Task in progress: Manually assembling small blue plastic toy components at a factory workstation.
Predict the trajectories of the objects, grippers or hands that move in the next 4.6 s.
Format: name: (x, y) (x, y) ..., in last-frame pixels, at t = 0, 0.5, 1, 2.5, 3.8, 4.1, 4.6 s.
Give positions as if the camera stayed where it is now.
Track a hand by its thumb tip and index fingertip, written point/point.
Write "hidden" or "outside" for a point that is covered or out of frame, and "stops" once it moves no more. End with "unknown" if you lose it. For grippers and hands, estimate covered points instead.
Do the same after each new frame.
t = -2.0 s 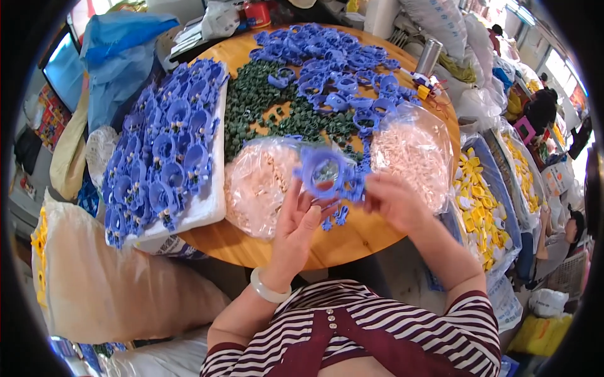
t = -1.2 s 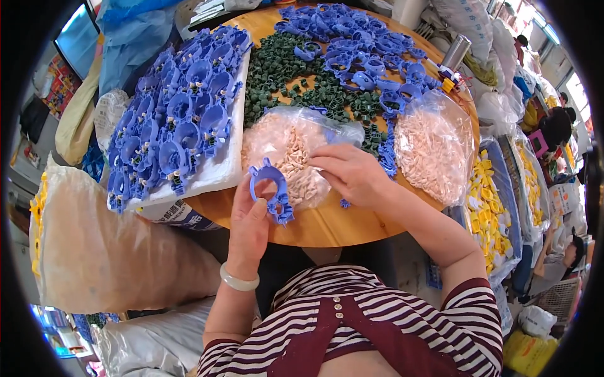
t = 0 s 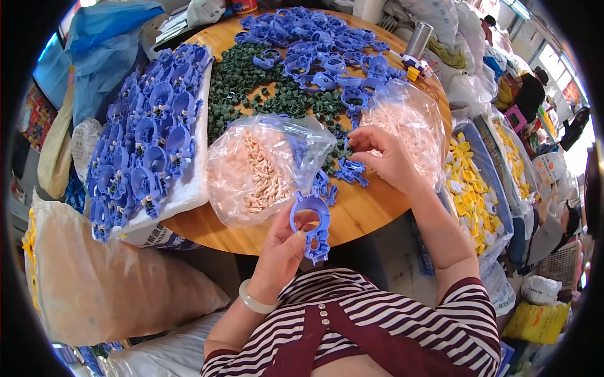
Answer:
blue plastic toy body shell: (311, 224) (318, 213) (312, 214) (311, 213) (286, 221) (307, 218) (305, 214)
small dark green plastic piece: (350, 146) (341, 205) (320, 233) (315, 233) (294, 239) (313, 234) (312, 232)
small pale pink plastic peg: hidden hidden hidden hidden (340, 201) (347, 208) (347, 214)
left hand: (302, 232)/(305, 200) (310, 221)/(304, 189) (308, 228)/(298, 189) (303, 228)/(302, 194) (281, 238)/(284, 206) (298, 233)/(300, 200) (296, 228)/(299, 198)
right hand: (354, 157)/(352, 144) (343, 213)/(343, 199) (328, 245)/(330, 233) (330, 244)/(325, 235) (346, 202)/(340, 196) (359, 211)/(355, 201) (353, 216)/(350, 208)

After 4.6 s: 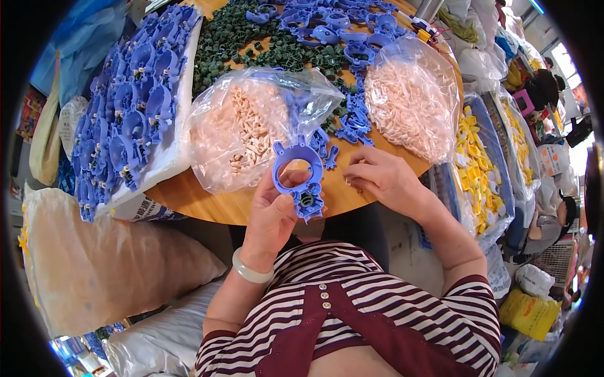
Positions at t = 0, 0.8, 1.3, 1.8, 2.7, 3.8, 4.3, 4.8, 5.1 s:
blue plastic toy body shell: (300, 179) (303, 180) (299, 188) (299, 193) (300, 194) (325, 194) (325, 195) (323, 193) (323, 186)
small dark green plastic piece: (308, 200) (311, 201) (315, 209) hidden hidden (337, 212) (338, 214) (335, 210) (335, 206)
small pale pink plastic peg: (348, 180) (347, 181) (307, 207) (306, 213) (309, 214) (327, 212) (329, 213) (325, 209) (325, 205)
small pale pink plastic peg: hidden hidden hidden hidden hidden hidden hidden (423, 106) (417, 142)
left hand: (288, 196)/(293, 160) (292, 199)/(293, 158) (309, 222)/(286, 155) (315, 231)/(285, 162) (316, 232)/(287, 165) (331, 219)/(326, 182) (332, 221)/(327, 183) (327, 215)/(325, 177) (323, 206)/(322, 169)
right hand: (356, 183)/(352, 173) (361, 186)/(356, 179) (322, 211)/(318, 202) (319, 214)/(316, 207) (320, 217)/(316, 208) (411, 117)/(409, 110) (422, 104)/(420, 96) (422, 110)/(423, 107) (421, 144)/(422, 138)

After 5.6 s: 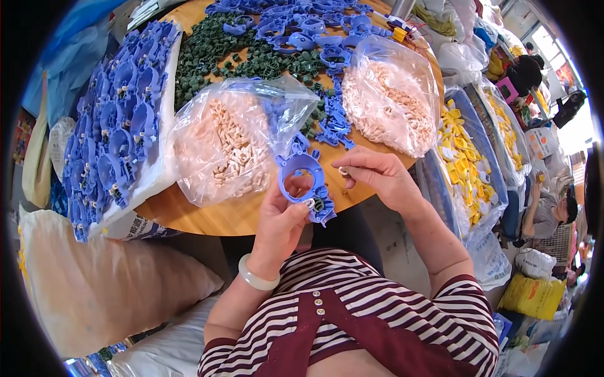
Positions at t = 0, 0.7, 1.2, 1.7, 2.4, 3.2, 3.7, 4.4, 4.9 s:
blue plastic toy body shell: (305, 186) (303, 188) (305, 191) (306, 194) (305, 188) (310, 192) (310, 193) (314, 199) (310, 189)
small dark green plastic piece: (318, 205) (317, 206) (320, 209) (320, 211) (315, 208) (316, 217) (316, 216) (315, 222) (315, 214)
small pale pink plastic peg: (343, 172) (334, 185) (337, 194) (334, 181) (337, 188) (320, 204) (322, 205) (322, 211) (321, 203)
left hand: (306, 205)/(301, 166) (301, 210)/(298, 166) (309, 214)/(299, 168) (309, 218)/(302, 172) (297, 206)/(299, 167) (295, 208)/(310, 169) (294, 209)/(309, 169) (297, 209)/(319, 178) (295, 203)/(311, 169)
right hand: (350, 173)/(339, 166) (343, 190)/(334, 183) (343, 197)/(345, 185) (347, 185)/(347, 181) (348, 185)/(338, 182) (341, 205)/(327, 206) (338, 206)/(330, 196) (345, 208)/(329, 210) (337, 202)/(320, 198)

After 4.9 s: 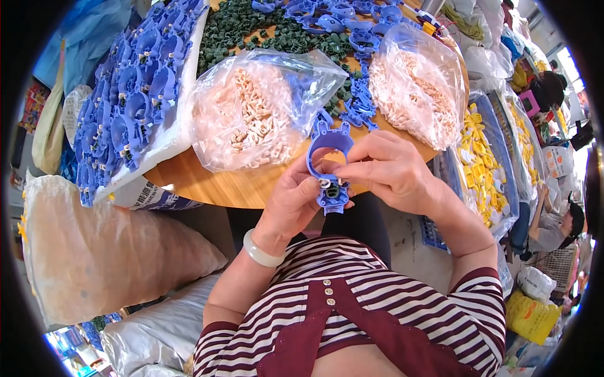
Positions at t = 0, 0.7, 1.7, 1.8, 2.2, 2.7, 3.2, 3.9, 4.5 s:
blue plastic toy body shell: (330, 166) (328, 167) (327, 168) (325, 167) (326, 163) (337, 166) (353, 149) (354, 153) (354, 155)
small dark green plastic piece: (332, 192) (333, 190) (335, 191) (330, 190) (330, 189) (334, 191) (336, 179) (338, 164) (340, 172)
left hand: (313, 178)/(333, 147) (318, 186)/(323, 141) (321, 189)/(323, 145) (313, 182)/(324, 145) (308, 173)/(325, 141) (316, 175)/(331, 147) (350, 205)/(365, 181) (321, 163)/(324, 137) (333, 169)/(332, 143)
right hand: (356, 182)/(340, 175) (347, 185)/(346, 169) (346, 186)/(346, 177) (351, 182)/(349, 172) (337, 175)/(347, 119) (350, 152)/(339, 134) (364, 133)/(356, 138) (361, 148)/(371, 133) (362, 154)/(360, 133)

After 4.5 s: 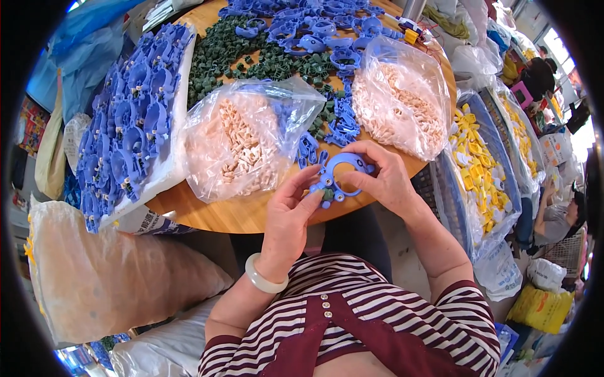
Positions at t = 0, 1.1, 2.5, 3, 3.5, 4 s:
blue plastic toy body shell: (340, 176) (324, 172) (294, 180) (331, 181) (330, 179) (327, 190)
small dark green plastic piece: (327, 194) (311, 188) (278, 197) (318, 197) (319, 198) (320, 203)
small blue plastic toy limb: hidden (366, 161) (379, 152) (342, 201) (330, 198) (328, 199)
left hand: (320, 193)/(318, 167) (301, 185)/(298, 163) (266, 198)/(264, 176) (310, 197)/(305, 173) (314, 202)/(307, 174) (317, 207)/(312, 176)
right hand: (347, 175)/(345, 154) (378, 164)/(369, 154) (385, 163)/(379, 147) (360, 203)/(357, 196) (351, 198)/(342, 195) (347, 191)/(335, 191)

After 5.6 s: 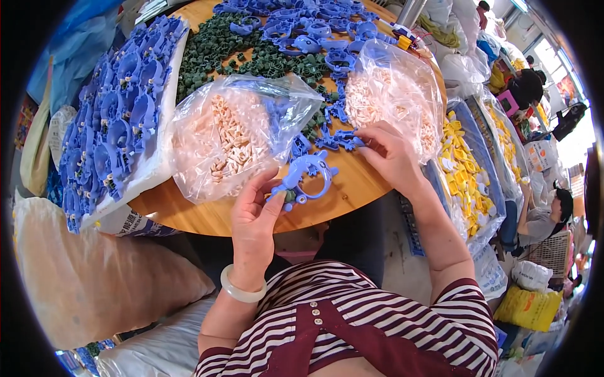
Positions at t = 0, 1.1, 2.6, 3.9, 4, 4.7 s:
small blue plastic toy limb: hidden (315, 205) (318, 208) (318, 199) (318, 199) (318, 187)
right hand: (365, 148)/(360, 136) (327, 210)/(321, 203) (325, 214)/(322, 203) (313, 206)/(332, 148) (312, 206)/(331, 147) (313, 200)/(325, 139)

